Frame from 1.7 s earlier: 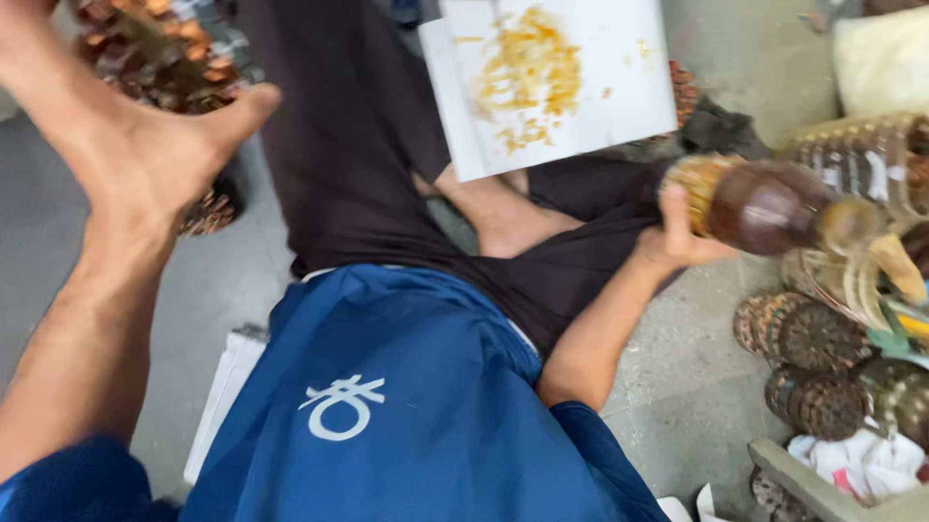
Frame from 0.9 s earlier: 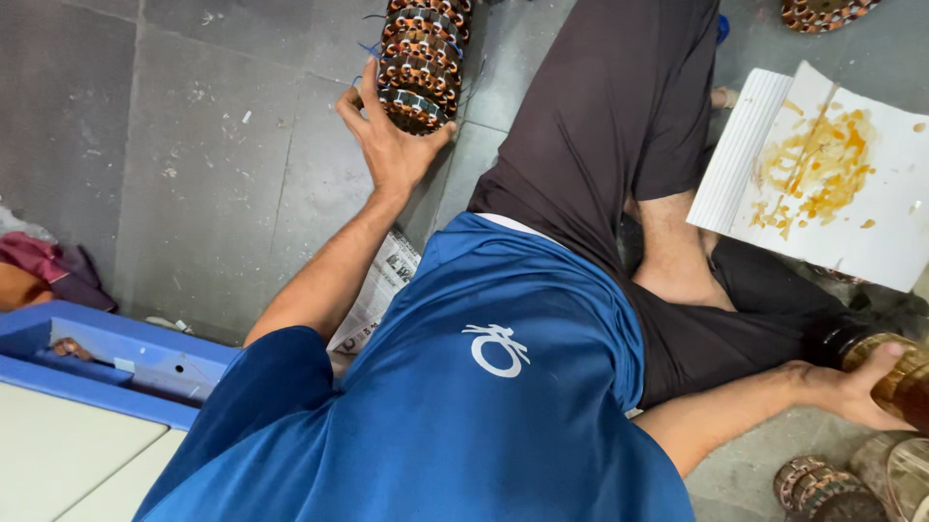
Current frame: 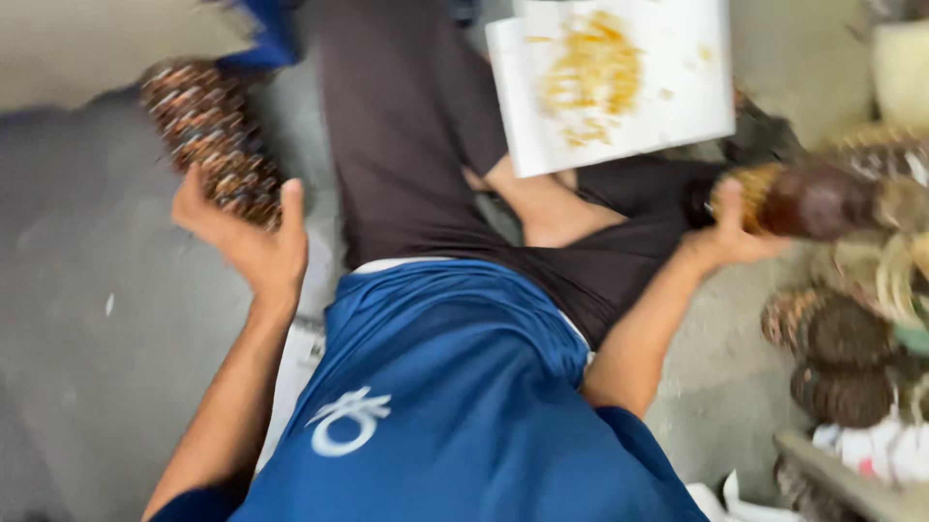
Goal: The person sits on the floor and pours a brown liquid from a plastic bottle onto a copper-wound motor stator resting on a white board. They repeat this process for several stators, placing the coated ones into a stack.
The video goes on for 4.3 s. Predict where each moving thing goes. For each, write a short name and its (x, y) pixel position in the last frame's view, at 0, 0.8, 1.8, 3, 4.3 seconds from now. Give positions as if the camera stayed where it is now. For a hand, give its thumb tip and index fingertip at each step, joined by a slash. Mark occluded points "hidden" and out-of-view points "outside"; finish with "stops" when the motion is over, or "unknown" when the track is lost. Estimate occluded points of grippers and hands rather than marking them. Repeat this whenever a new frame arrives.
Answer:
plastic bottle of brown liquid: (806, 200) (893, 271) (866, 253) (846, 230) (822, 143)
copper-wound motor stator: hidden (776, 121) outside (668, 41) (668, 41)
left hand: (303, 183)/(201, 169) (767, 142)/(844, 115) (859, 49)/outside outside outside
right hand: (734, 183)/(797, 195) (829, 232)/(900, 243) (799, 222)/(866, 227) (779, 202)/(848, 211) (729, 135)/(819, 122)

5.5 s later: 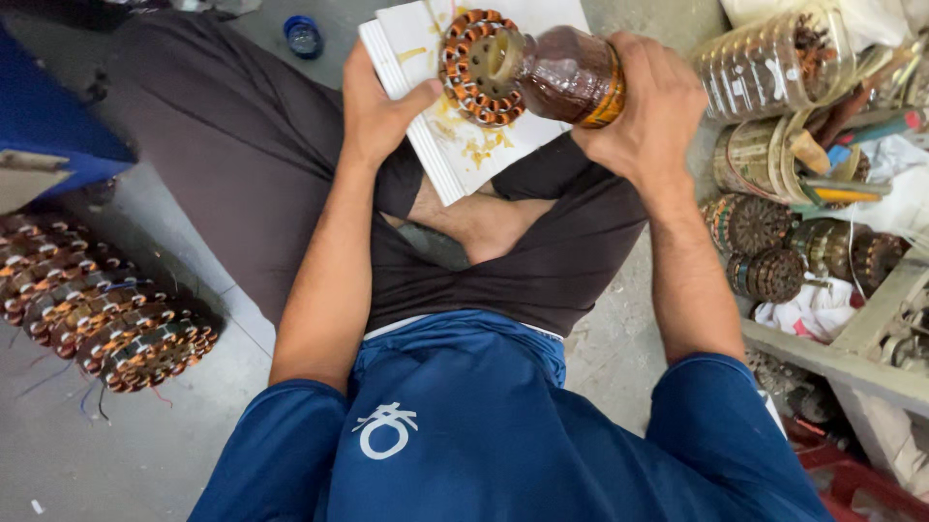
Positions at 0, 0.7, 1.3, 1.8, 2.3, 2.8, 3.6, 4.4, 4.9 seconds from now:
plastic bottle of brown liquid: (566, 77) (563, 91) (562, 88) (561, 97) (556, 115) (570, 113) (583, 109) (588, 91) (587, 68)
stained white paper board: (476, 87) (494, 81) (487, 83) (483, 77) (479, 85) (481, 80) (478, 95) (483, 90) (486, 88)
left hand: (436, 84)/(410, 34) (448, 86)/(416, 33) (443, 88)/(413, 35) (435, 80)/(405, 26) (430, 88)/(402, 37) (430, 86)/(401, 36) (429, 98)/(401, 53) (432, 95)/(404, 49) (434, 95)/(403, 44)
right hand: (585, 111)/(609, 45) (599, 113)/(606, 59) (595, 124)/(605, 59) (593, 129)/(603, 65) (585, 146)/(595, 79) (599, 147)/(611, 82) (611, 139)/(623, 83) (623, 115)/(634, 67) (625, 97)/(634, 45)

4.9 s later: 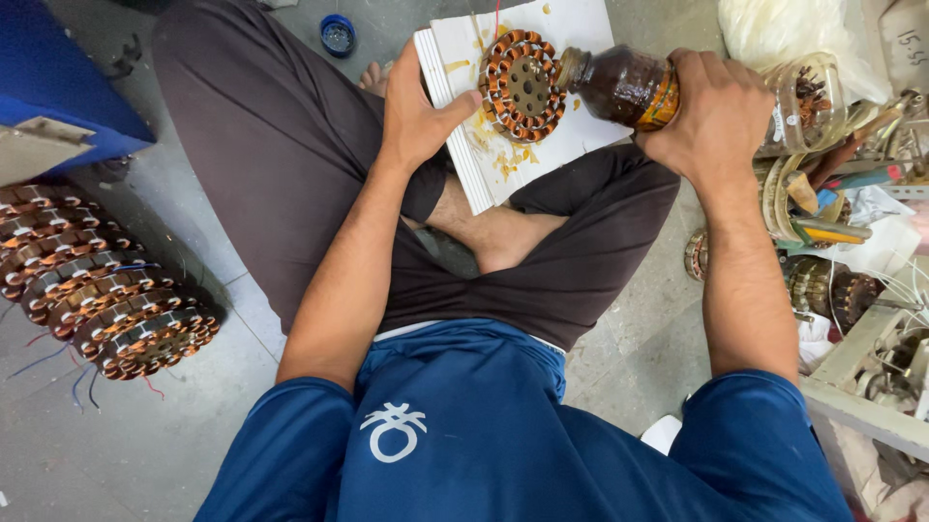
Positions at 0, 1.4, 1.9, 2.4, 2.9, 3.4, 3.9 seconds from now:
plastic bottle of brown liquid: (627, 87) (602, 63) (590, 69) (583, 80) (588, 99) (583, 112) (598, 133)
right hand: (660, 119)/(676, 70) (640, 98)/(649, 44) (636, 95)/(640, 46) (631, 101)/(632, 48) (631, 114)/(635, 67) (627, 127)/(632, 79) (638, 152)/(644, 105)

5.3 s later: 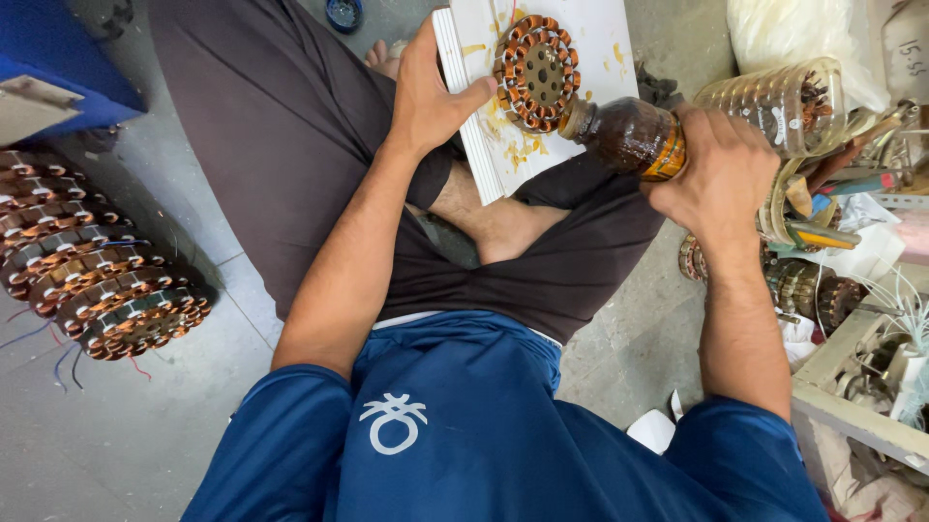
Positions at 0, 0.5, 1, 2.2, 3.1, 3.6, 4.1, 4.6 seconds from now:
plastic bottle of brown liquid: (633, 138) (624, 144) (640, 127) (646, 81) (620, 49) (605, 50) (599, 50) (594, 67)
stained white paper board: (534, 84) (535, 85) (532, 86) (543, 92) (539, 92) (537, 99) (541, 100) (545, 108)
left hand: (490, 80)/(473, 21) (488, 80)/(468, 19) (484, 78)/(465, 18) (489, 86)/(472, 31) (486, 89)/(466, 37) (486, 97)/(464, 42) (487, 97)/(467, 45) (491, 103)/(471, 53)
right hand: (661, 170)/(678, 116) (660, 172)/(672, 124) (666, 163)/(684, 116) (674, 118)/(696, 68) (663, 86)/(673, 36) (652, 88)/(659, 36) (646, 84)/(651, 33) (649, 93)/(646, 46)

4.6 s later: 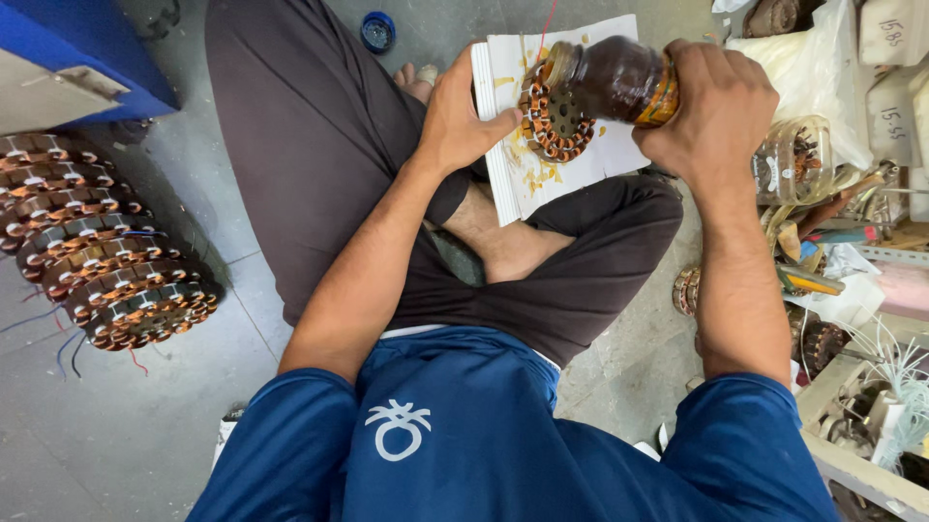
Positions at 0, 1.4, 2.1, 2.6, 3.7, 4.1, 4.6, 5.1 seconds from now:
plastic bottle of brown liquid: (621, 81) (623, 122) (776, 180) (772, 203) (668, 233) (672, 244) (703, 272) (784, 281)
stained white paper board: (560, 116) (554, 116) (587, 135) stops
copper-wound motor stator: (556, 110) (556, 110) (624, 90) (646, 85) (286, 325) (281, 301) (302, 304) (302, 304)
left hand: (516, 109)/(502, 58) (525, 86)/(514, 36) (631, 150)/(673, 22) (638, 139)/(732, 12) (331, 312)/(235, 281) (321, 289)/(227, 289) (396, 254)/(318, 239) (735, 170)/(786, 143)
right hand: (673, 111)/(676, 66) (652, 161)/(673, 91) (712, 192)/(773, 155) (708, 215)/(767, 176) (634, 239)/(667, 211) (638, 248)/(671, 224) (653, 265)/(692, 255) (738, 255)/(792, 256)

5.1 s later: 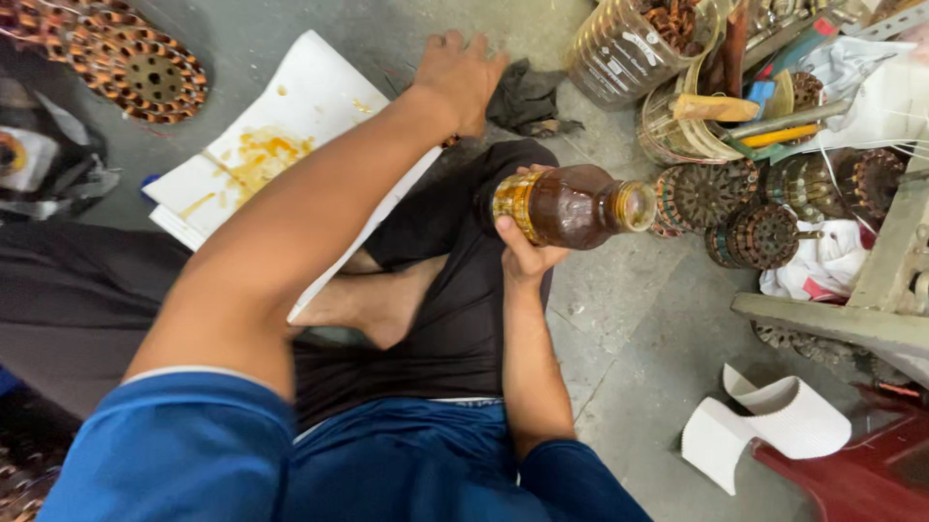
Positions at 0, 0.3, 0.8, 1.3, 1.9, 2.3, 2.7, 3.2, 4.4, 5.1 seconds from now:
plastic bottle of brown liquid: (566, 206) (564, 191) (556, 193) (516, 200) (502, 195) (390, 145) (322, 105) (308, 186) (335, 190) (350, 187)
stained white paper board: (290, 167) (290, 167) (290, 167) (290, 167) (290, 167) (269, 220) (260, 216) (263, 202) stops
copper-wound motor stator: (447, 130) (415, 93) (447, 17) (277, 184) (225, 216) stops
left hand: (466, 126)/(485, 68) (446, 114)/(446, 75) (463, 79)/(439, 40) (336, 219)/(224, 128) (159, 228)/(4, 224) (163, 231)/(177, 215) (214, 234)/(146, 181) (218, 231)/(149, 176) stops
right hand: (499, 220)/(556, 173) (496, 207)/(554, 152) (490, 211)/(549, 159) (462, 224)/(515, 172) (450, 216)/(504, 168) (351, 194)/(398, 129) (303, 175)/(318, 94) (352, 196)/(309, 137) (381, 204)/(340, 144) (394, 199)/(356, 142)

